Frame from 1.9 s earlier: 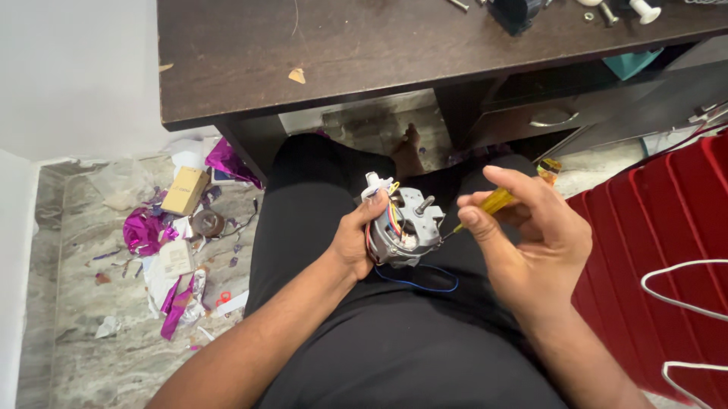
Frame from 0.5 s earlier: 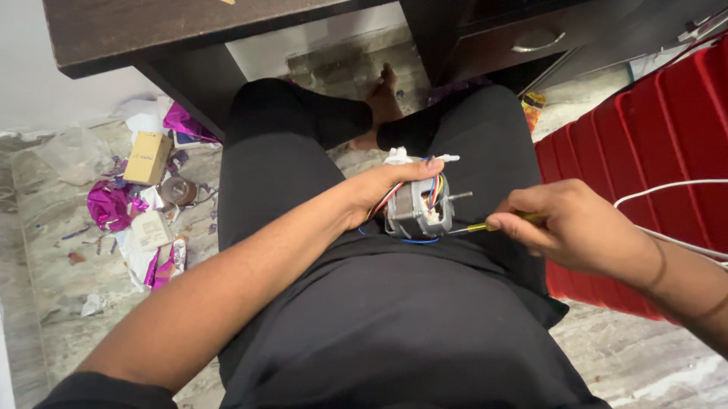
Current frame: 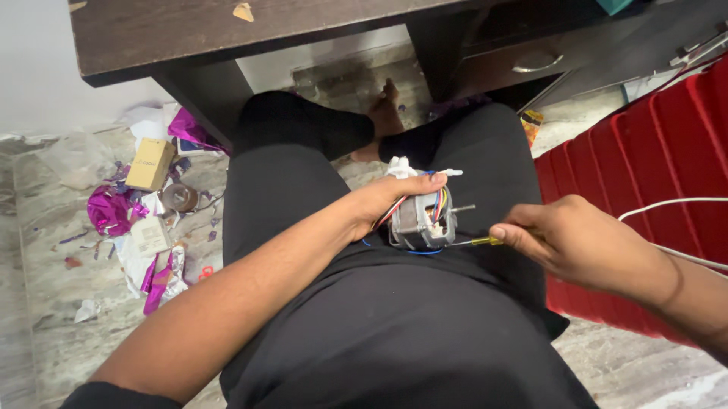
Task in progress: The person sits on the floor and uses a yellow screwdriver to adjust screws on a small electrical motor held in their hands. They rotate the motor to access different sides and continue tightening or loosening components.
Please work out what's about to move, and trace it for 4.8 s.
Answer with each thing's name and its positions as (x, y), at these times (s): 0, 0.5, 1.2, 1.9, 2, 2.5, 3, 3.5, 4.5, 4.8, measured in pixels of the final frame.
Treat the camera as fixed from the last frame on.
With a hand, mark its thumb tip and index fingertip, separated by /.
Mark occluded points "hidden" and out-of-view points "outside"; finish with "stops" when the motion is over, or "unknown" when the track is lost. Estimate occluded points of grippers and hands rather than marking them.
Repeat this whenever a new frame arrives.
small gray electric motor with wires: (421, 218) (418, 221) (419, 220) (419, 221) (419, 222) (419, 220) (419, 220) (415, 221) (371, 166) (373, 165)
yellow screwdriver: (498, 239) (499, 245) (499, 242) (501, 246) (497, 246) (495, 249) (495, 249) (502, 240) (435, 158) (434, 156)
left hand: (440, 176)/(439, 202) (444, 179)/(439, 205) (442, 179)/(438, 206) (440, 178)/(438, 205) (440, 179)/(438, 205) (440, 179)/(436, 206) (440, 180)/(436, 206) (431, 180)/(432, 205) (338, 122)/(373, 137) (339, 118)/(374, 136)
right hand: (493, 236)/(503, 236) (482, 260)/(480, 240) (487, 248)/(495, 249) (494, 250)/(490, 239) (498, 245)/(502, 248) (496, 245)/(503, 248) (484, 252)/(486, 244) (479, 254)/(500, 255) (406, 165)/(409, 171) (414, 163)/(415, 163)

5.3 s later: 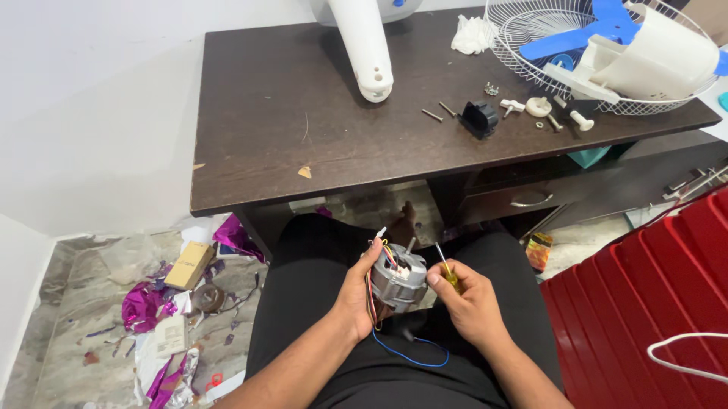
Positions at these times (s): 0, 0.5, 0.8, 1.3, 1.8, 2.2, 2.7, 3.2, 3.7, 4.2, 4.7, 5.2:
yellow screwdriver: (448, 273) (451, 276) (454, 279) (461, 274) (463, 276) (465, 269) (455, 278) (461, 271) (497, 262) (472, 135) (471, 173) (452, 286)
long metal screw: hidden hidden hidden hidden hidden (436, 281) (444, 271) (452, 261) (459, 251) (456, 131) (445, 129) (445, 129)
left hand: (375, 240)/(401, 255) (375, 241)/(401, 257) (378, 242)/(399, 260) (378, 242)/(405, 259) (379, 242)/(402, 259) (379, 242)/(402, 261) (379, 243)/(400, 260) (383, 245)/(409, 262) (382, 243)/(407, 258) (369, 244)/(384, 251) (365, 237)/(398, 249) (374, 243)/(407, 257)
right hand: (431, 275)/(431, 281) (435, 280)/(432, 277) (431, 282)/(433, 285) (434, 283)/(438, 274) (433, 283)/(440, 275) (448, 272)/(439, 272) (436, 283)/(436, 282) (446, 275)/(443, 275) (473, 258)/(471, 254) (463, 144)/(468, 135) (476, 167)/(459, 156) (447, 292)/(463, 261)

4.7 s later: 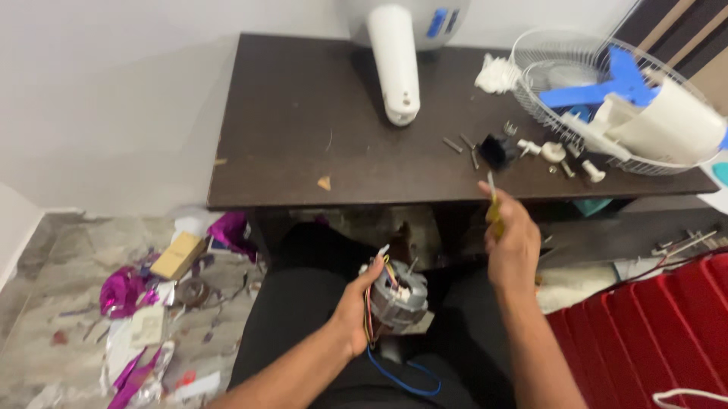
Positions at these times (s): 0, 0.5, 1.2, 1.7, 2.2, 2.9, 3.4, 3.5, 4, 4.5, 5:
small gray electric motor with wires: (399, 300) (402, 314) (416, 382) (416, 389) (419, 384) (417, 387) (415, 385) (417, 389) stops
yellow screwdriver: (495, 210) (469, 323) (448, 391) (450, 398) (446, 405) (451, 390) (448, 388) (451, 388) (448, 390) (439, 379) (451, 382)
left hand: (378, 257)/(408, 274) (386, 265)/(416, 284) (418, 325)/(442, 351) (430, 330)/(445, 355) (429, 329)/(447, 354) (435, 333)/(444, 361) (436, 334)/(446, 360) (435, 334)/(446, 361) (439, 334)/(448, 363) stops
right hand: (501, 206)/(485, 192) (463, 328)/(483, 299) (442, 404)/(459, 362) outside/(461, 359) outside/(456, 377) (449, 385)/(459, 366) (442, 391)/(472, 348) (446, 383)/(470, 348) (451, 385)/(461, 358) (468, 373)/(464, 365) (471, 383)/(499, 358)

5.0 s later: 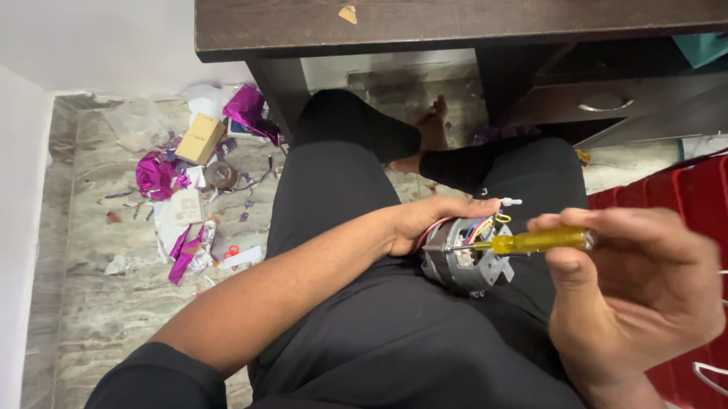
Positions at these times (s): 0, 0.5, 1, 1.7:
right hand: (558, 241)/(600, 211) (557, 237)/(587, 209) (550, 245)/(587, 221) (545, 242)/(584, 213)

